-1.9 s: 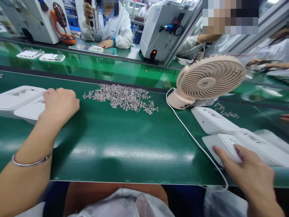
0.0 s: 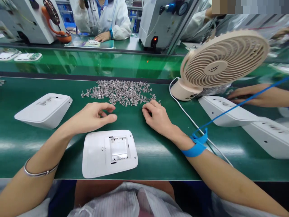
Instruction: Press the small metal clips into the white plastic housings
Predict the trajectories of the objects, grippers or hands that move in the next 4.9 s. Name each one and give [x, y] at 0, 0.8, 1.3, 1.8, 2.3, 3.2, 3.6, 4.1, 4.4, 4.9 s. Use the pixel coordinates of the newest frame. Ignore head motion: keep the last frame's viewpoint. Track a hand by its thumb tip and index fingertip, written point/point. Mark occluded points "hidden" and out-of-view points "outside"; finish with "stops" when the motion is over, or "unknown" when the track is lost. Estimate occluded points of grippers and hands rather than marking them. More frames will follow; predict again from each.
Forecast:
white plastic housing: [110, 154] [116, 145] [119, 148] [121, 146] [123, 147] [125, 144] [126, 145] [90, 133] [70, 126] [39, 116]
white plastic housing: [224, 112] [224, 112] [224, 112] [224, 112] [224, 112] [224, 112] [224, 112] [224, 112] [224, 112] [226, 120]
small metal clip: [142, 109] [131, 126] [128, 126] [131, 127] hidden hidden hidden hidden hidden hidden
left hand: [117, 117]/[116, 111] [120, 125]/[123, 123] [125, 126]/[125, 130] [124, 132]/[122, 128] [120, 134]/[123, 132] [119, 140]/[126, 133] [118, 140]/[125, 135] unknown
right hand: [145, 108]/[143, 113] [133, 125]/[133, 129] [130, 130]/[129, 127] [135, 127]/[132, 132] [134, 129]/[129, 135] [140, 137]/[129, 134] [137, 134]/[130, 133] [172, 115]/[170, 108] [207, 113]/[228, 105] [212, 123]/[231, 117]

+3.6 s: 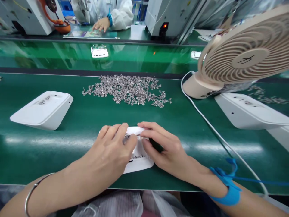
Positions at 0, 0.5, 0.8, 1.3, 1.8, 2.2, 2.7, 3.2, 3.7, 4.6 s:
white plastic housing: [133, 151] [92, 137] [69, 129] [33, 116] stops
white plastic housing: [248, 111] [248, 111] [248, 111] [258, 125] [145, 137] [151, 142] [153, 141] [142, 133] [135, 160] [140, 151]
small metal clip: hidden hidden hidden hidden hidden hidden [171, 100] [160, 124] [149, 134] hidden
right hand: [146, 140]/[138, 138] [190, 119]/[189, 111] [229, 114]/[257, 105] [236, 127]/[263, 120] [166, 129]/[165, 121] [171, 98]/[167, 99] [173, 103]/[168, 100] [159, 123]/[161, 125] [157, 132]/[153, 139] [156, 139]/[154, 148]

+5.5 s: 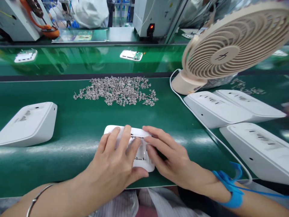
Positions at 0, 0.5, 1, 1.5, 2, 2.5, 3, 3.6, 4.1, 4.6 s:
white plastic housing: [130, 148] [82, 127] [66, 129] [45, 132] stops
white plastic housing: [258, 149] [258, 149] [267, 149] [152, 152] [142, 145] [142, 146] [141, 145] [141, 145] [140, 145] [136, 141]
white plastic housing: [216, 108] [216, 108] [216, 108] [216, 108] [216, 108] [216, 108] [216, 108] [216, 108] [216, 108] [211, 106]
left hand: [146, 169]/[139, 139] [89, 129]/[90, 125] [91, 116]/[87, 111] [139, 168]/[140, 129] [129, 168]/[129, 117] [126, 162]/[131, 119] [124, 161]/[131, 121] [123, 159]/[131, 121] [122, 158]/[131, 122] [119, 148]/[129, 120]
right hand: [151, 147]/[143, 140] [183, 127]/[185, 116] [260, 156]/outside [153, 173]/[166, 140] [153, 104]/[151, 107] [158, 107]/[153, 105] [160, 106]/[156, 107] [160, 105]/[153, 105] [159, 108]/[153, 108] [222, 103]/[222, 98]

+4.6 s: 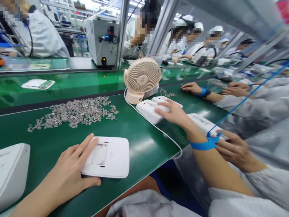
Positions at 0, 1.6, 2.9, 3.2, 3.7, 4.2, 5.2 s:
white plastic housing: [107, 157] [115, 137] [101, 156] [99, 157] [99, 158] [99, 154] [100, 155]
white plastic housing: [150, 112] [152, 111] [148, 121] stops
small metal clip: hidden hidden [107, 120] [104, 141] [105, 141] hidden hidden
left hand: [93, 170]/[96, 138] [103, 166]/[99, 156] [115, 164]/[115, 156] [113, 167]/[111, 157] [115, 166]/[110, 150] [115, 161]/[110, 148] [114, 162]/[112, 148]
right hand: [156, 108]/[156, 105] [157, 102]/[162, 102] [109, 119]/[108, 122] [108, 137]/[107, 142] [107, 138]/[106, 142] [115, 142]/[108, 142] [111, 139]/[106, 136]

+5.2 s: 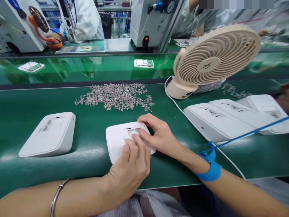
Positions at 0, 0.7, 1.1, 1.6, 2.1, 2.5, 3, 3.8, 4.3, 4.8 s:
white plastic housing: [128, 141] [86, 132] [67, 124] [73, 124] stops
white plastic housing: [217, 122] [217, 122] [224, 124] [197, 175] [124, 153] [114, 167] [121, 168] [128, 154] stops
white plastic housing: [244, 115] [244, 115] [244, 115] [244, 115] [225, 111] [230, 113] [235, 121] stops
small metal clip: hidden hidden hidden hidden hidden hidden [152, 106] [134, 129] [135, 133] hidden
left hand: [141, 153]/[142, 138] [106, 133]/[108, 116] [98, 118]/[97, 112] [150, 162]/[161, 148] [154, 168]/[139, 155] [129, 138]/[133, 125] [130, 134]/[121, 129] [133, 131]/[131, 131] [128, 132]/[130, 131] [127, 133]/[129, 131]
right hand: [142, 129]/[137, 125] [187, 122]/[201, 111] [202, 131]/[221, 122] [203, 166]/[191, 135] [210, 112]/[218, 112] [240, 125]/[225, 119] [157, 108]/[153, 106] [140, 133]/[132, 132] [139, 133]/[137, 138] [139, 135]/[136, 140]

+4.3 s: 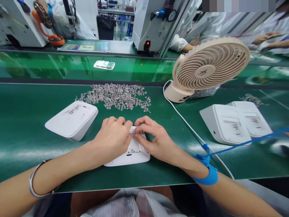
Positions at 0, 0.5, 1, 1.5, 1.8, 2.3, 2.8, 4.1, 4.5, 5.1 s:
white plastic housing: [129, 148] [129, 148] [125, 145] [125, 145] [126, 144] [126, 143] [125, 143] [38, 115] stops
white plastic housing: [225, 124] [225, 124] [225, 124] [225, 124] [225, 124] [225, 124] [225, 124] [221, 120] [193, 124] [136, 133]
left hand: [127, 131]/[128, 130] [126, 131]/[128, 130] [141, 162]/[132, 138] [141, 161]/[134, 136] [141, 157]/[134, 134] [141, 157]/[134, 132] [142, 156]/[134, 133] [84, 98]/[80, 104] [132, 134]/[141, 119] [141, 147]/[137, 132]
right hand: [137, 132]/[136, 137] [138, 133]/[135, 139] [138, 132]/[133, 137] [136, 132]/[135, 138] [142, 131]/[137, 134] [145, 136]/[136, 136] [143, 135]/[137, 134] [208, 126]/[231, 124] unknown

